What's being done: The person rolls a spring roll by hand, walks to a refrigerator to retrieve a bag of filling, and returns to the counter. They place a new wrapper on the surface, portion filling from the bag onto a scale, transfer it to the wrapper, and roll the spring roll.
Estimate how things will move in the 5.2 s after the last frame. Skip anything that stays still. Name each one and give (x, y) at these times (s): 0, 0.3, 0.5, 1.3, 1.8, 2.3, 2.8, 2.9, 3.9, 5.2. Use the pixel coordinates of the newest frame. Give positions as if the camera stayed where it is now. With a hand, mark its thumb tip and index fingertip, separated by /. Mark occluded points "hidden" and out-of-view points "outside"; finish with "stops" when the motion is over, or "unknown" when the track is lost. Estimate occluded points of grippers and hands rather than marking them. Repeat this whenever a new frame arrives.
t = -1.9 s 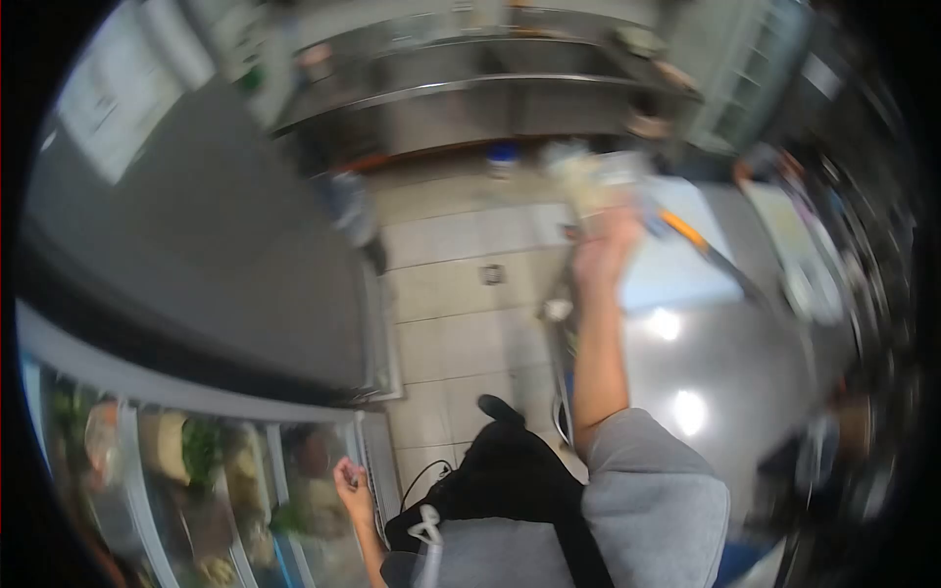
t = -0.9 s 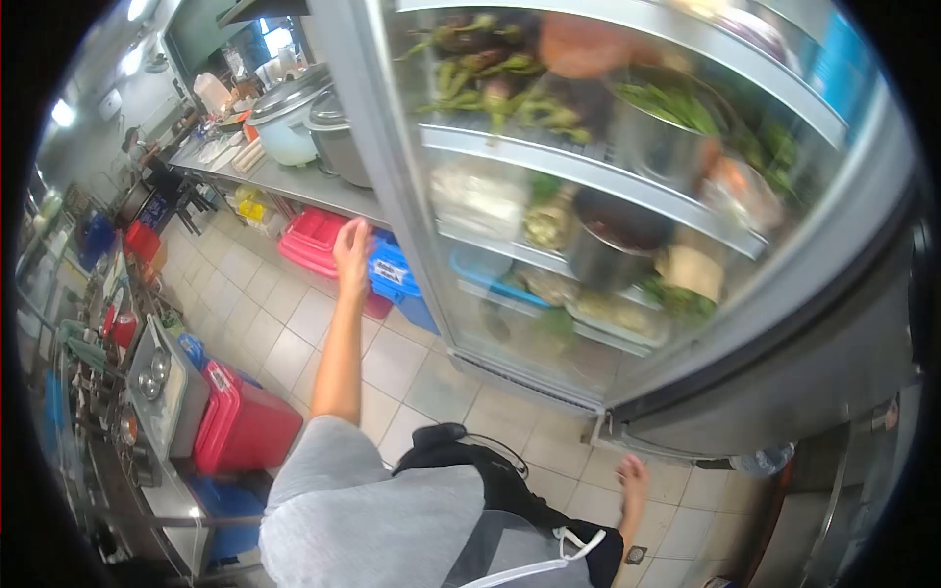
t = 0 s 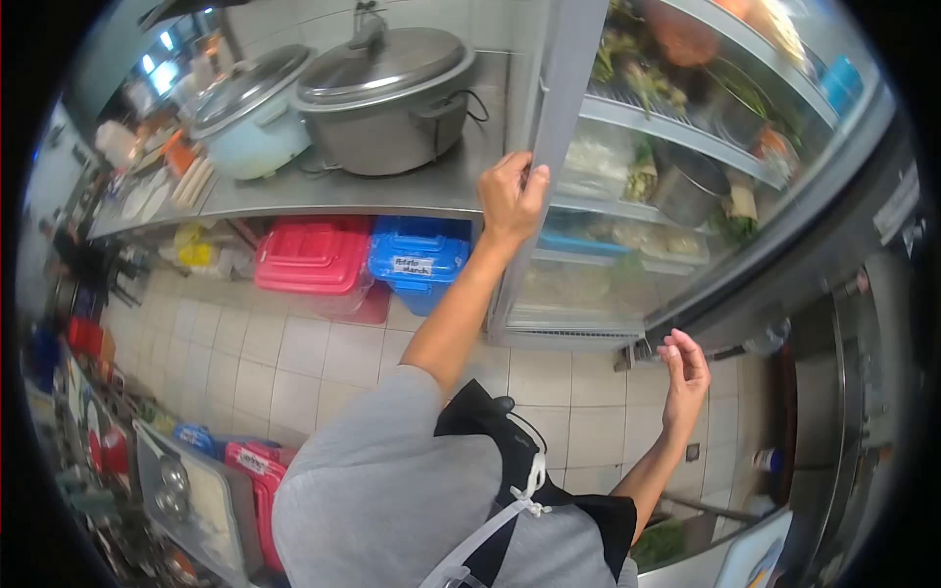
glass refrigerator door: (684, 169) (757, 328) (764, 362) (720, 420) (723, 413) (732, 370) (339, 279) (297, 291) hidden hidden
knotted translucent plastic carrier bag: hidden hidden hidden (551, 286) (562, 301) (464, 325) (237, 322) (206, 313) (126, 277) (104, 252)
clear bag of spring roll filling: hidden hidden hidden (544, 287) (560, 303) (456, 343) (237, 338) (203, 325) (123, 292) (108, 248)
left hand: (546, 171)/(537, 169) (518, 391)/(491, 380) (520, 365)/(512, 349) (555, 291)/(550, 289) (558, 312)/(557, 313) (457, 311)/(454, 318) (232, 318)/(227, 323) (202, 313)/(200, 317) (122, 297)/(112, 310) (101, 257)/(105, 256)
right hand: (671, 345)/(675, 330) (745, 416)/(756, 401) (738, 474)/(743, 460) (742, 570)/(749, 572) (740, 552)/(751, 542) (703, 541)/(706, 528) (409, 341)/(390, 345) (294, 309)/(295, 326) (135, 274)/(136, 278) (105, 249)/(105, 243)

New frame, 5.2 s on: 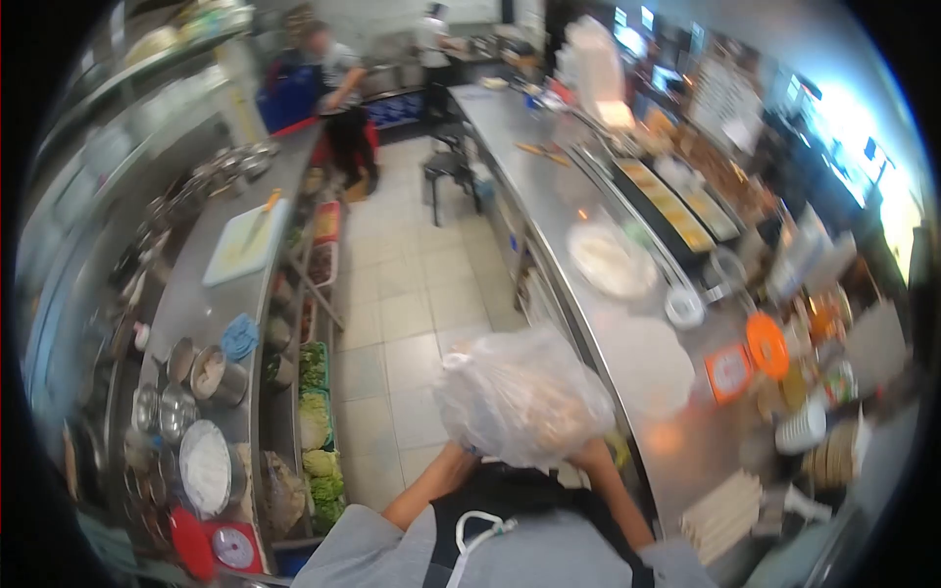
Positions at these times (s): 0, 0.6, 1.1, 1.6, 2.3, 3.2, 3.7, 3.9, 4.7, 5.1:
knotted translucent plastic carrier bag: (522, 397) (509, 351) (423, 383) (454, 406) (546, 444) (709, 449) (730, 453) stops
clear bag of spring roll filling: (541, 412) (414, 351) (372, 373) (386, 369) (555, 391) (669, 418) (719, 444) stops
left hand: (500, 377)/(506, 357) (453, 390)/(439, 351) (379, 382)/(393, 363) (377, 374)/(384, 361) (550, 389)/(557, 364) (691, 397)/(690, 384) (719, 435)/(722, 427) (699, 420)/(703, 418) (710, 414)/(724, 413) (721, 425)/(731, 425)
right hand: (541, 439)/(549, 398) (503, 358)/(474, 348) (446, 380)/(448, 358) (493, 390)/(486, 382) (577, 478)/(587, 464) (685, 477)/(691, 469) (675, 482)/(701, 474) (680, 473)/(703, 469) (689, 468)/(705, 481) (693, 457)/(715, 463)

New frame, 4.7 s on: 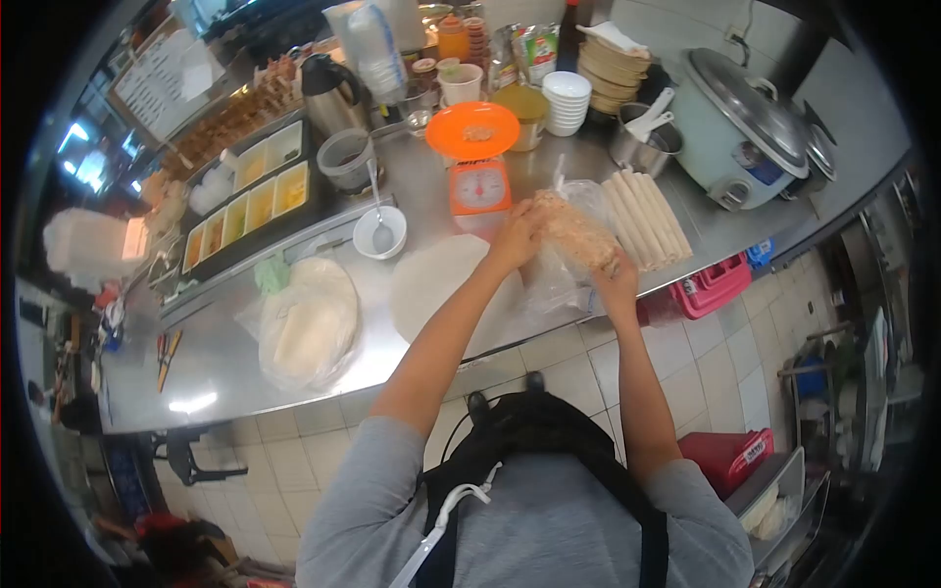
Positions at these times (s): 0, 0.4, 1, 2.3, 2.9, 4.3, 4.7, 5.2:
clear bag of spring roll filling: (573, 240) (578, 240) (566, 237) (577, 239) (571, 242) (557, 239) (555, 239) (551, 233)
left hand: (537, 232)/(539, 211) (556, 222)/(559, 207) (571, 193)/(562, 185) (582, 253)/(579, 258) (575, 278)/(574, 281) (534, 272)/(529, 267) (526, 232)/(530, 230) (529, 249)/(522, 245)
right hand: (595, 268)/(611, 247) (591, 268)/(607, 242) (575, 250)/(579, 228) (558, 318)/(550, 306) (596, 314)/(591, 321) (580, 264)/(580, 232) (581, 212)/(577, 205) (581, 235)/(575, 219)

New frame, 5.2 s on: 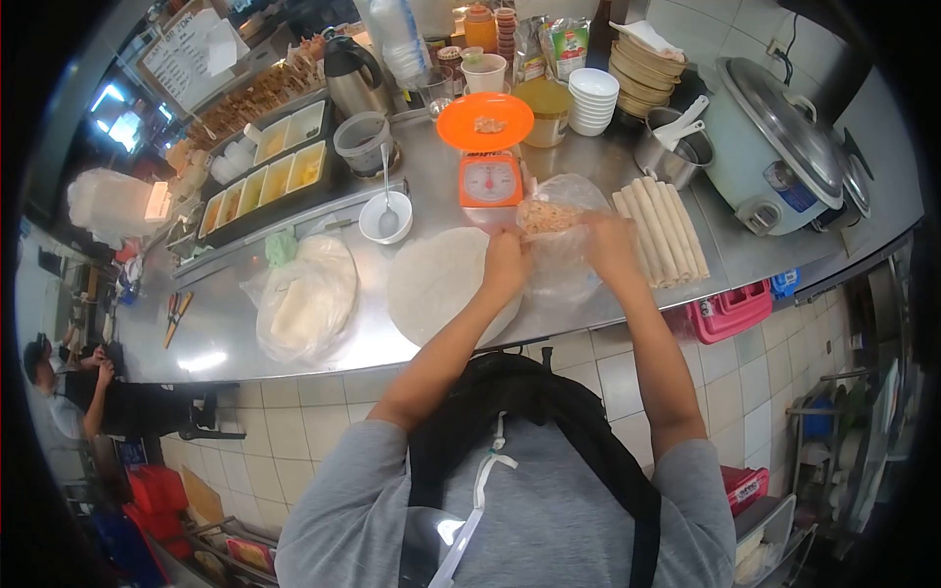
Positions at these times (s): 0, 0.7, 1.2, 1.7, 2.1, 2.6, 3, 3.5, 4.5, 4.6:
clear bag of spring roll filling: (556, 235) (601, 230) (581, 230) (566, 243) (567, 238) (570, 225) (568, 228) (558, 233) stops
left hand: (532, 250)/(525, 245) (602, 191)/(612, 193) (544, 195)/(552, 184) (554, 213)/(555, 199) (547, 221)/(563, 208) (542, 234)/(555, 193) (549, 223)/(555, 202) (428, 314)/(435, 290) (323, 407)/(319, 391) (327, 397)/(323, 382)
right hand: (586, 242)/(581, 224) (616, 230)/(618, 220) (589, 258)/(593, 214) (584, 247)/(575, 215) (580, 249)/(573, 216) (572, 242)/(575, 215) (574, 231)/(575, 216) (579, 239)/(580, 222) (556, 173)/(560, 169) (574, 218)/(574, 212)

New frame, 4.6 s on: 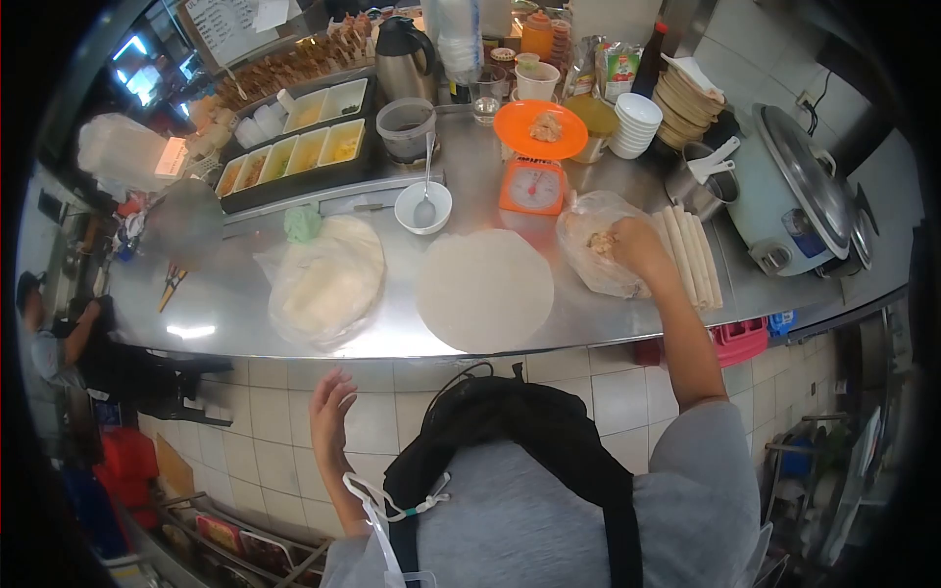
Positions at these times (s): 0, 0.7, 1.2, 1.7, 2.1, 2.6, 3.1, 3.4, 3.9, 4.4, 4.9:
left hand: (343, 386)/(338, 370) (371, 368)/(370, 351) (346, 402)/(343, 386) (344, 435)/(336, 418) (340, 429)/(334, 412) (345, 422)/(341, 406) (351, 399)/(349, 384) (349, 405)/(346, 389) (336, 426)/(333, 411) (335, 427)/(332, 412) (343, 409)/(341, 394)
right hand: (613, 237)/(614, 231) (596, 258)/(597, 246) (581, 147)/(578, 144) (546, 104)/(536, 91) (555, 101)/(546, 88) (586, 129)/(583, 120) (608, 267)/(610, 263) (618, 254)/(618, 250) (550, 105)/(546, 96) (608, 171)/(605, 167) (617, 270)/(615, 265)

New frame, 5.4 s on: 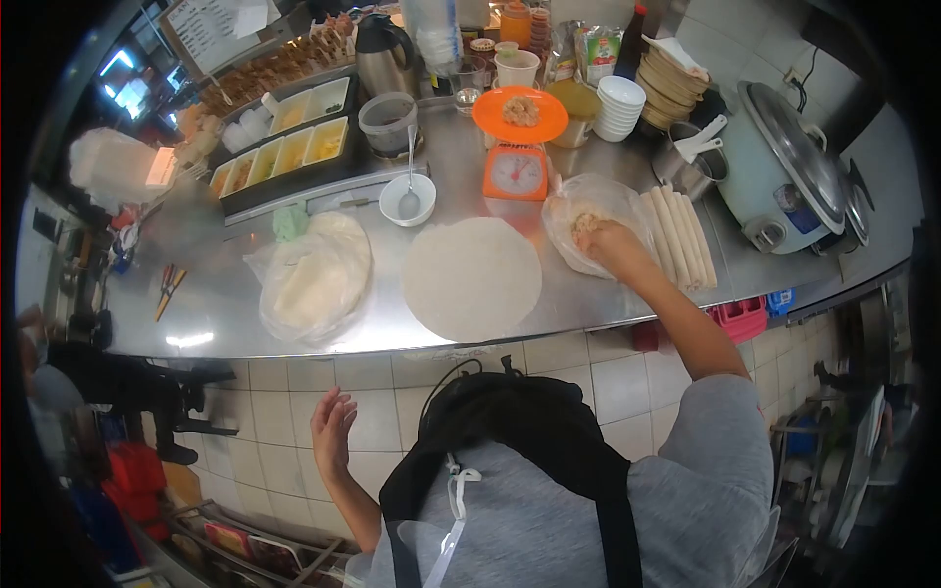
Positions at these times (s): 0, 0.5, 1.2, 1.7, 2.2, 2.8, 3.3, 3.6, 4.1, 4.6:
portion of spring roll filling: (520, 112) (520, 112) (520, 112) (520, 112) (520, 112) (520, 112) (520, 112) (513, 112) (563, 118) (458, 285)
left hand: (339, 403)/(337, 389) (328, 417)/(324, 402) (340, 404)/(338, 390) (344, 403)/(342, 389) (338, 407)/(335, 392) (325, 428)/(321, 414) (325, 417)/(322, 403) (326, 407)/(323, 394) (366, 347)/(362, 332) (440, 287)/(437, 264)
right hand: (590, 244)/(592, 243) (533, 90)/(527, 83) (605, 221)/(600, 221) (609, 253)/(610, 246) (568, 121)/(565, 114) (542, 68)/(539, 68) (538, 83)/(536, 78) (502, 116)/(514, 111) (574, 103)/(554, 107) (461, 294)/(451, 270)

